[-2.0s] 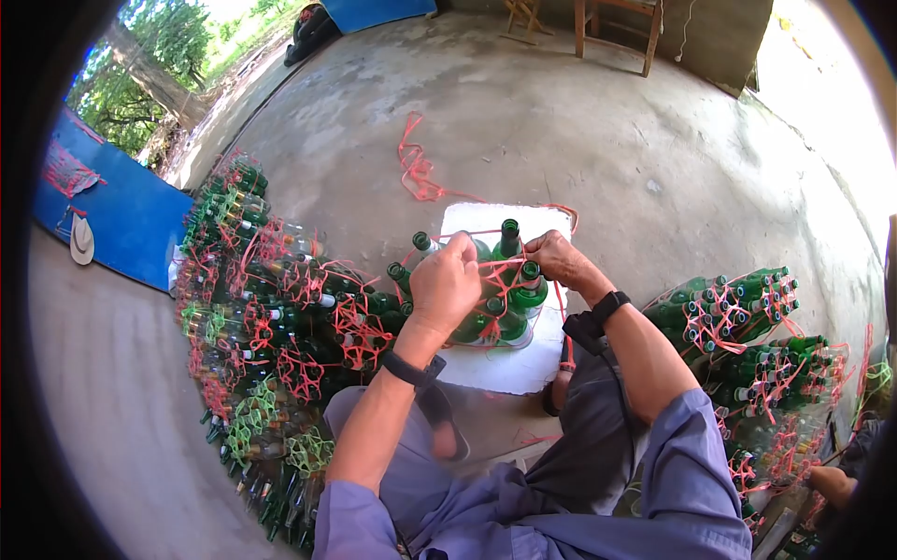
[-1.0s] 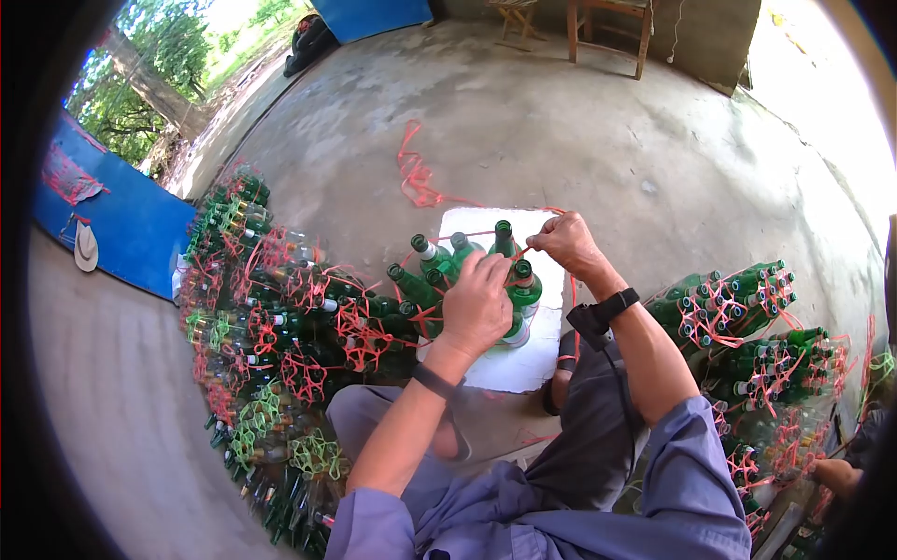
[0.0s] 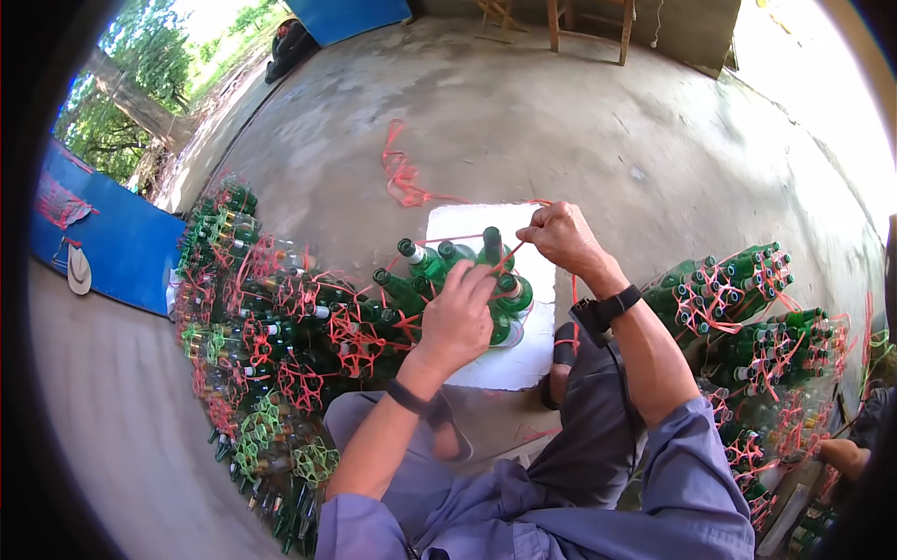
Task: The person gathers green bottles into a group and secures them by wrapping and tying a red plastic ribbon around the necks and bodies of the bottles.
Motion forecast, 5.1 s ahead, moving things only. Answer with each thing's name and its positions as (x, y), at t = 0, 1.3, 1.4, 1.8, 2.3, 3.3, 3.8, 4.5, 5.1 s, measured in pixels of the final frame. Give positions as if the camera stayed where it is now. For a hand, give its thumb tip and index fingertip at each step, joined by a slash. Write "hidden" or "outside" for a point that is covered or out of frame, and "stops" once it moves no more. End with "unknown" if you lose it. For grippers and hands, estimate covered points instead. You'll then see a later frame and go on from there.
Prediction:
bundle of green glass bottles: (460, 290) (452, 297) (452, 297) (451, 296) (458, 295) (454, 282) (474, 270) (451, 269) (464, 272)
red plastic ribbon: (513, 251) (493, 273) (493, 272) (485, 271) (484, 273) (479, 286) (463, 300) (467, 311) (483, 317)
left hand: (483, 308)/(494, 284) (414, 355)/(398, 334) (404, 345)/(381, 324) (432, 343)/(391, 319) (434, 356)/(417, 344) (421, 316)/(421, 307) (425, 267)/(424, 256) (378, 279)/(377, 270) (470, 321)/(456, 278)
right hand: (523, 233)/(538, 236) (516, 258)/(521, 259) (513, 258)/(517, 259) (506, 255)/(508, 254) (508, 263)/(512, 267) (512, 298)/(511, 297) (482, 340)/(482, 338) (493, 344)/(496, 344) (515, 355)/(522, 355)

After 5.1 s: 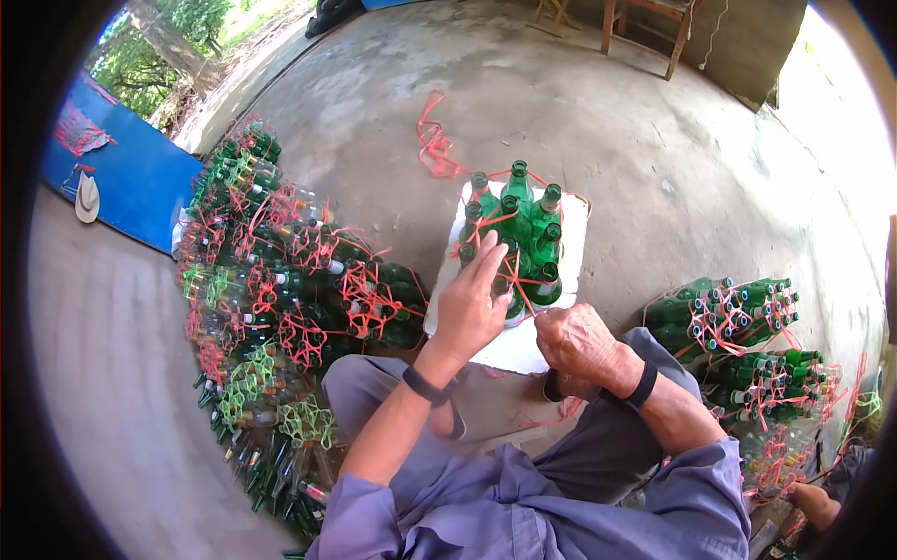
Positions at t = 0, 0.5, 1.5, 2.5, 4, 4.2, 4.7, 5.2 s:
red plastic ribbon: (520, 291) (541, 277) (548, 258) (550, 253) (540, 241) stops
left hand: (509, 292)/(506, 246) (511, 294)/(513, 249) (532, 272)/(537, 259) (531, 257)/(541, 257) (509, 221)/(504, 219) (503, 228)/(500, 226) (498, 219)/(499, 214) (495, 227)/(491, 223)
right hand: (546, 335)/(553, 335) (572, 281)/(580, 288) (557, 256)/(563, 263) (545, 261)/(558, 266) (571, 248)/(578, 259) (568, 246)/(578, 258) (565, 247)/(574, 259) (564, 249)/(570, 260)

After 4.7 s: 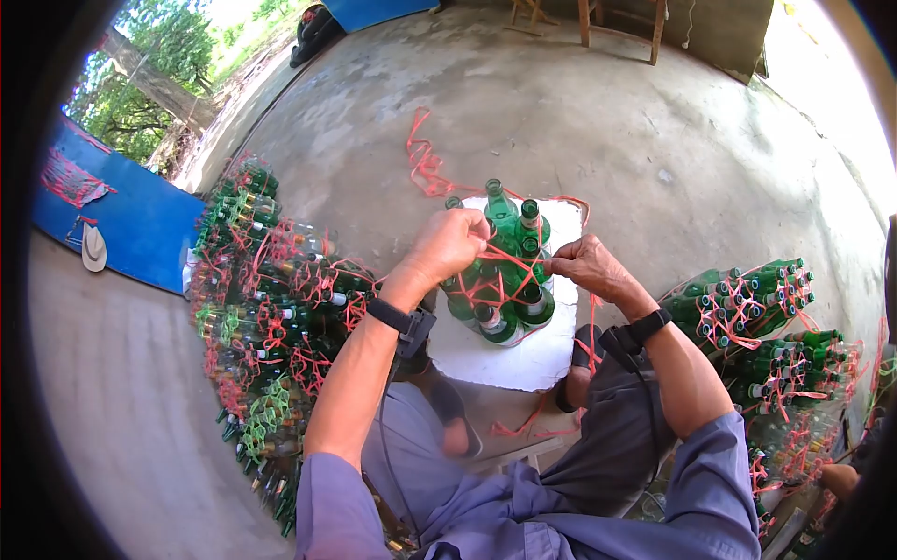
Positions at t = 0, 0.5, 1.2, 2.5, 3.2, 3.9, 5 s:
red plastic ribbon: (519, 260) (515, 264) (515, 269) (526, 276) (546, 268) (558, 258) (514, 223)
left hand: (478, 244)/(478, 238) (472, 255)/(469, 251) (473, 259)/(474, 254) (476, 259)/(478, 257) (541, 289)/(526, 256) (548, 290)/(535, 242) (549, 286)/(516, 237)
right hand: (549, 266)/(561, 277) (547, 269)/(556, 278) (551, 272)/(553, 278) (560, 283)/(561, 288) (570, 268)/(577, 272) (577, 257)/(589, 263) (518, 222)/(533, 222)

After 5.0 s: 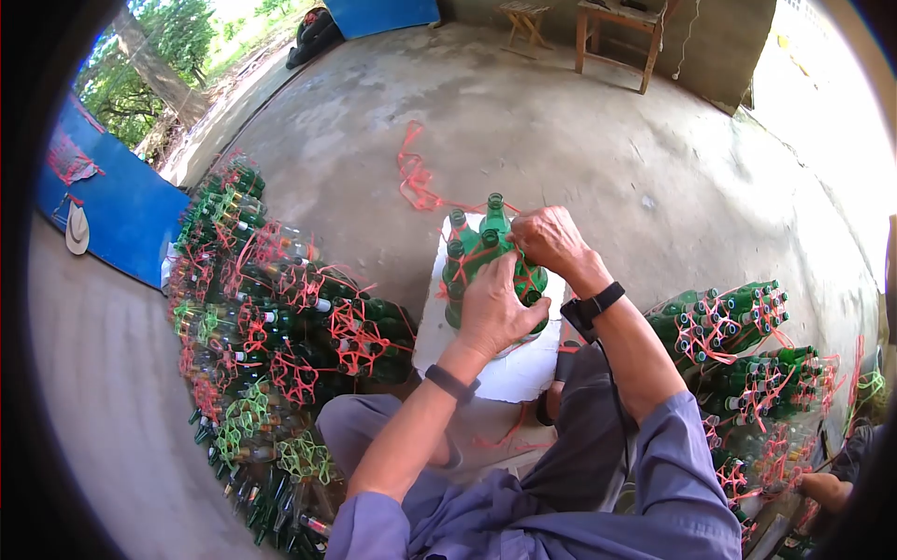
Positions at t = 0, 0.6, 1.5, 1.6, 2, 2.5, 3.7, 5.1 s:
red plastic ribbon: (512, 238) (531, 238) (533, 246) stops
left hand: (545, 298)/(517, 251) (545, 300)/(523, 259) (544, 300)/(514, 255) (545, 293)/(515, 249) (534, 270)/(520, 275) (529, 272)/(521, 268) (526, 272)/(536, 266) (529, 271)/(513, 271)
right hand: (516, 238)/(530, 239) (542, 232)/(549, 221) (539, 251)/(539, 256) (535, 251)/(539, 257) (528, 251)/(534, 254) (529, 249)/(534, 255) (537, 256)/(541, 266) (532, 252)/(544, 257)

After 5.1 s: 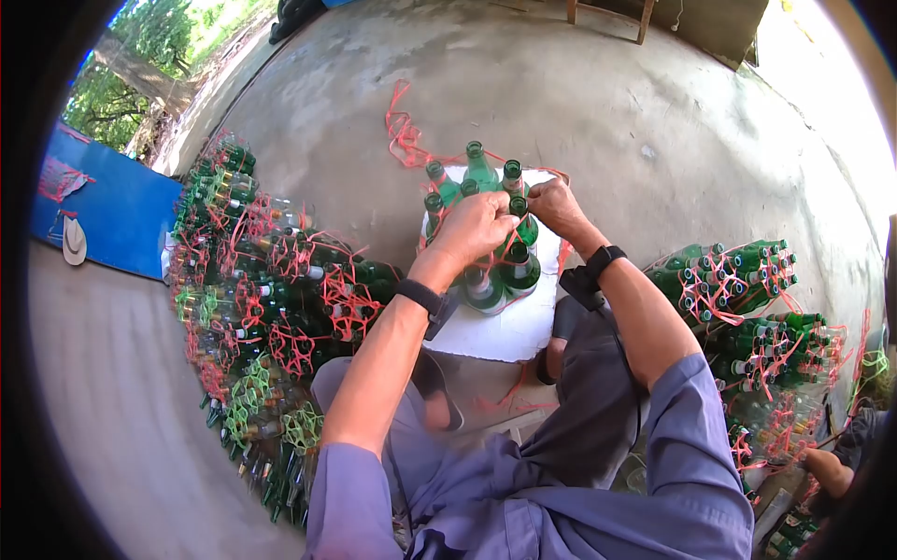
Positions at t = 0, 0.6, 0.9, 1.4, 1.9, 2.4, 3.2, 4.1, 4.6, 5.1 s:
red plastic ribbon: (520, 197) (494, 197) (492, 191) (493, 192) (495, 194) (499, 196) (512, 201) (541, 218) (566, 278) (542, 285)
left hand: (513, 222)/(496, 223) (461, 192)/(464, 189) (456, 180)/(456, 176) (453, 179)/(457, 175) (453, 186)/(458, 181) (460, 193)/(466, 181) (468, 204)/(461, 189) (559, 290)/(555, 254) (549, 333)/(551, 329) (481, 291)/(509, 300)
right hand: (519, 202)/(533, 207) (521, 196)/(525, 206) (518, 195)/(522, 206) (518, 194)/(521, 206) (522, 196)/(528, 210) (529, 201)/(536, 213) (555, 205)/(563, 215) (563, 227)/(571, 242) (562, 223)/(566, 240) (552, 235)/(558, 253)

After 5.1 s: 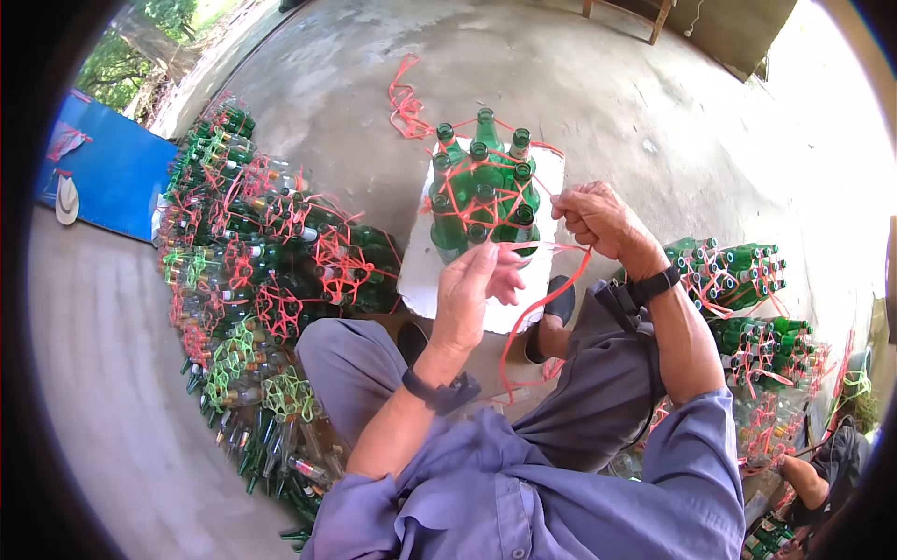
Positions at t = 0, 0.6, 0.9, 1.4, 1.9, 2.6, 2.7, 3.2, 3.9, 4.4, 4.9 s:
red plastic ribbon: (547, 246) (540, 192) (536, 176) (522, 192) (514, 207) (493, 234) (491, 236) (502, 245) (504, 244) (496, 243) (486, 260)
left hand: (488, 245)/(514, 257) (522, 154)/(534, 164) (495, 189)/(484, 178) (501, 250)/(432, 208) (480, 243)/(419, 205) (432, 216)/(416, 183) (427, 218)/(414, 199) (437, 268)/(439, 269) (498, 242)/(505, 235) (491, 237)/(494, 236) (477, 238)/(482, 246)
right hand: (559, 200)/(563, 218) (547, 197)/(559, 227) (564, 182)/(575, 216) (550, 209)/(556, 233) (534, 217)/(544, 238) (498, 250)/(515, 265) (496, 251)/(512, 267) (511, 260)/(527, 272) (515, 265)/(525, 280) (517, 289)/(520, 289) (506, 241)/(508, 243)

